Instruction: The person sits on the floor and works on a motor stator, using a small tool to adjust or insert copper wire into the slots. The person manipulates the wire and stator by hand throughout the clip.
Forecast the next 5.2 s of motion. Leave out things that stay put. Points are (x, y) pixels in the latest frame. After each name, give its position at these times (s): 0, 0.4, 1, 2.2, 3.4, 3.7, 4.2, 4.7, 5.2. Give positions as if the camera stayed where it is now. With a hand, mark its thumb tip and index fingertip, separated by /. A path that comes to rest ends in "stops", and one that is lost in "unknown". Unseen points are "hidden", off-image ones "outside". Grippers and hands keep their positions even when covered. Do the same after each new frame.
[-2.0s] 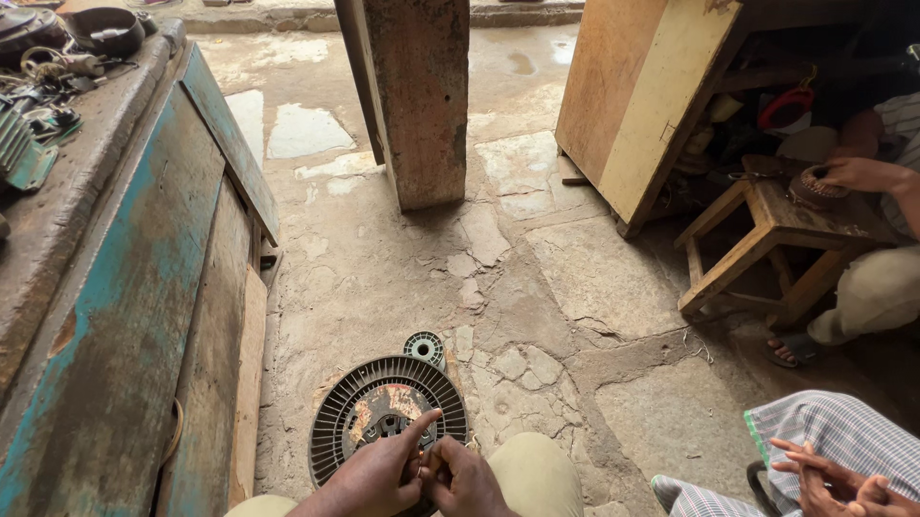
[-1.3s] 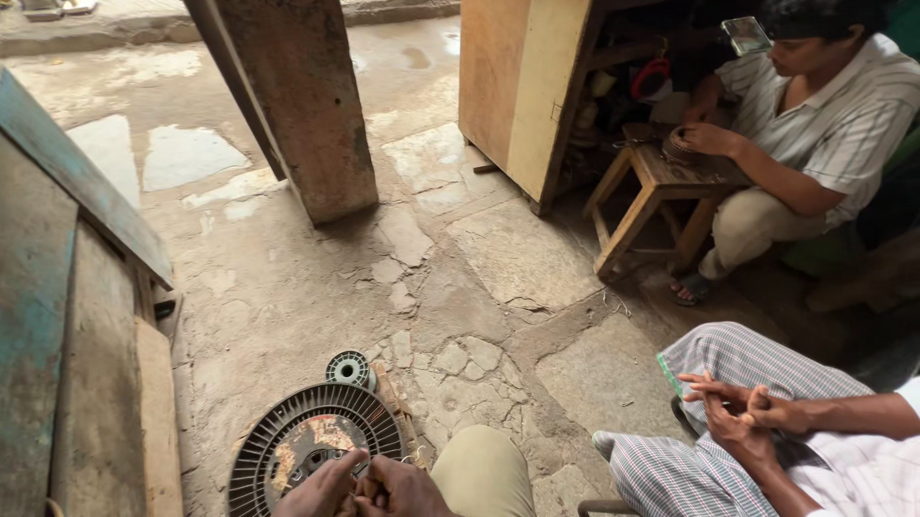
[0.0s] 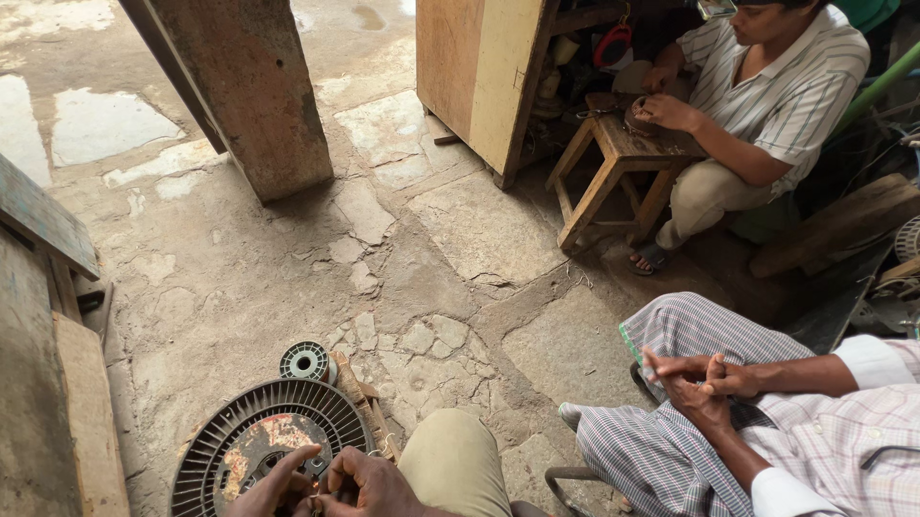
thin winding wire: (313, 500) (315, 497) (286, 486) (359, 462) (332, 486) (334, 485) (340, 480) (335, 481) (330, 488)
left hand: (311, 497)/(317, 445) (304, 505)/(314, 459) (224, 506)/(217, 495) (290, 510)/(292, 480) (202, 500)/(217, 474) (214, 497)/(228, 475) (226, 497)/(236, 477) (229, 498)/(240, 478) (244, 497)/(251, 479)
right hand: (319, 499)/(340, 482) (326, 500)/(341, 485) (346, 483)/(337, 469) (596, 319)/(597, 314) (353, 459)/(349, 449) (355, 465)/(343, 449) (359, 459)/(352, 452) (350, 463)/(347, 453) (354, 465)/(354, 457)

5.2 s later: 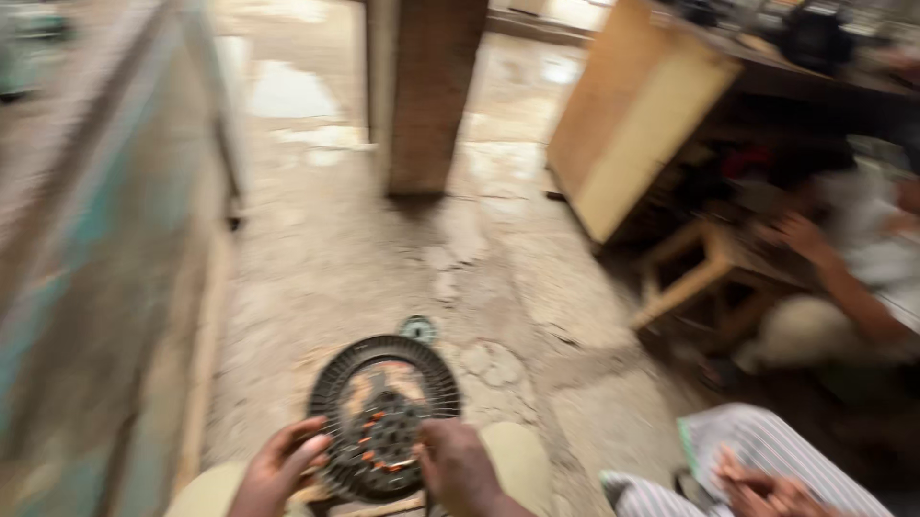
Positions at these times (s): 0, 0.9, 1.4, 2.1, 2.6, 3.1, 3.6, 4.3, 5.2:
thin winding wire: (400, 464) (387, 472) (392, 472) (390, 470) (451, 452) (437, 443) (410, 447) (410, 452) (410, 459)
left hand: (315, 439)/(317, 427) (348, 473)/(361, 445) (349, 481)/(364, 455) (352, 481)/(366, 456) (344, 480)/(361, 454) (377, 497)/(388, 445) (383, 489)/(397, 442) (384, 488)/(397, 445) (387, 495)/(401, 451)
right hand: (424, 453)/(427, 445) (396, 465)/(400, 457) (402, 468)/(404, 456) (402, 463)/(407, 453) (482, 476)/(489, 463) (509, 390)/(516, 378) (424, 444)/(420, 428) (423, 450)/(419, 432) (422, 456)/(416, 438)

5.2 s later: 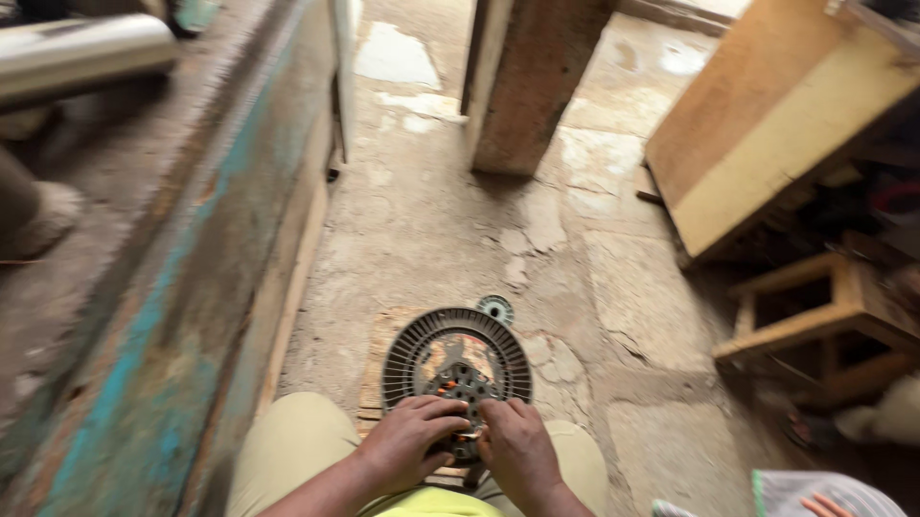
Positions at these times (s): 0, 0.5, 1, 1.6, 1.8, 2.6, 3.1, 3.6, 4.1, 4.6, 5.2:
thin winding wire: (473, 434) (485, 432) (482, 431) (476, 432) (478, 430) (480, 431) (499, 435) (491, 424) (483, 423) (478, 431) (484, 426)
right hand: (484, 433)/(482, 416) (496, 434)/(499, 415) (493, 431)/(496, 419) (486, 428)/(490, 413) (483, 424)/(494, 419) (496, 436)/(496, 426) (532, 462)/(526, 466) (715, 416)/(736, 403) (490, 430)/(485, 395) (493, 425)/(489, 411) (494, 423)/(497, 402)

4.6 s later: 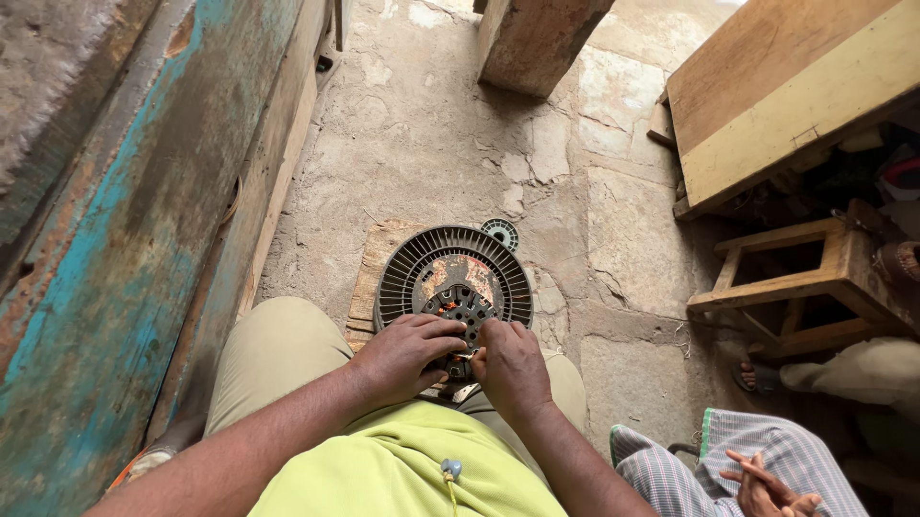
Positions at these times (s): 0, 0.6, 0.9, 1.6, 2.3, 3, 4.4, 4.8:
right hand: (487, 353)/(486, 338) (489, 350)/(496, 331) (489, 347)/(492, 330) (496, 351)/(506, 340) (489, 350)/(489, 338) (495, 345)/(502, 335) (472, 347)/(472, 338) (479, 342)/(488, 331)

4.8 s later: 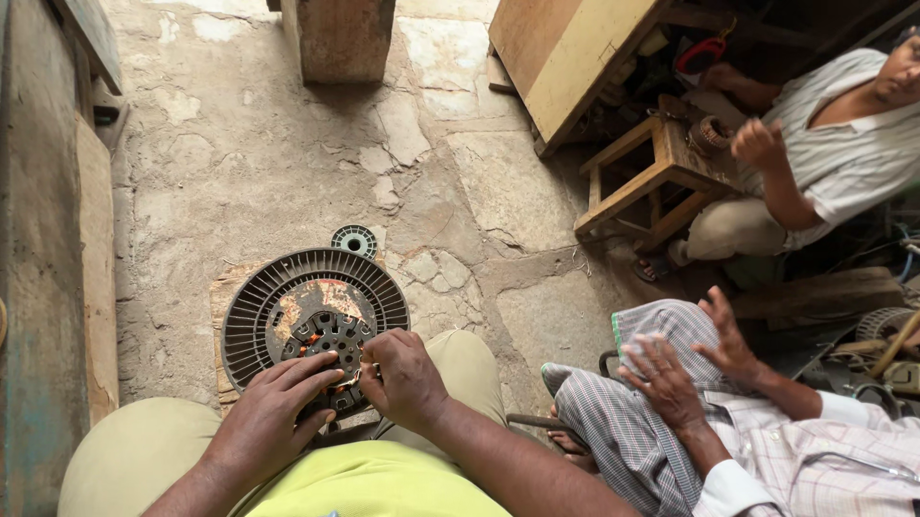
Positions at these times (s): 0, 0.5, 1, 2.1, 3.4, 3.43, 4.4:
right hand: (365, 366)/(368, 352) (375, 357)/(382, 341) (385, 349)/(395, 332) (387, 363)/(379, 345) (377, 369)/(376, 352) (376, 370)/(373, 354) (373, 377)/(372, 355)

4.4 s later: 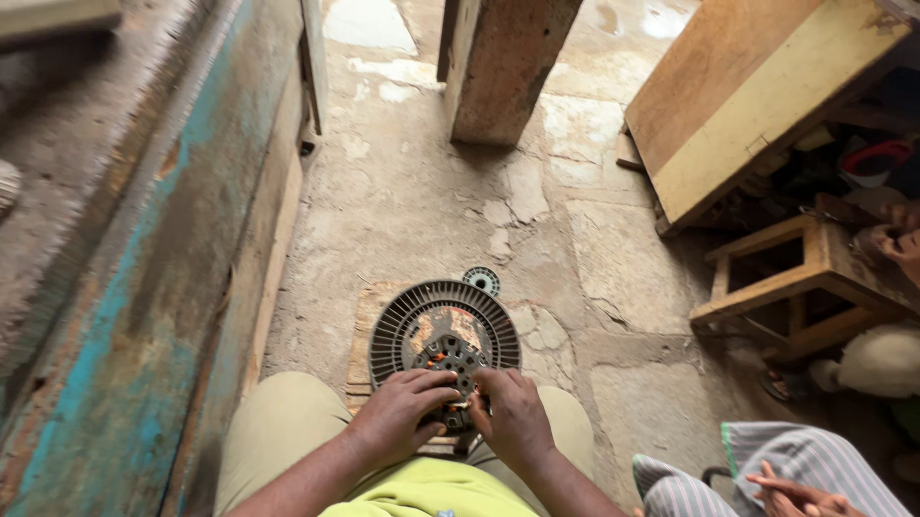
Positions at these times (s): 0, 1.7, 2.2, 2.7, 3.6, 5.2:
smartphone in orange case: hidden outside outside outside (732, 346) outside
thin winding wire: (469, 399) hidden (499, 390) stops
left hand: (438, 432)/(456, 394) (440, 427)/(466, 390) outside outside (443, 405)/(453, 333) (369, 395)/(367, 339)
right hand: (475, 401)/(479, 380) (621, 333)/(610, 324) unknown

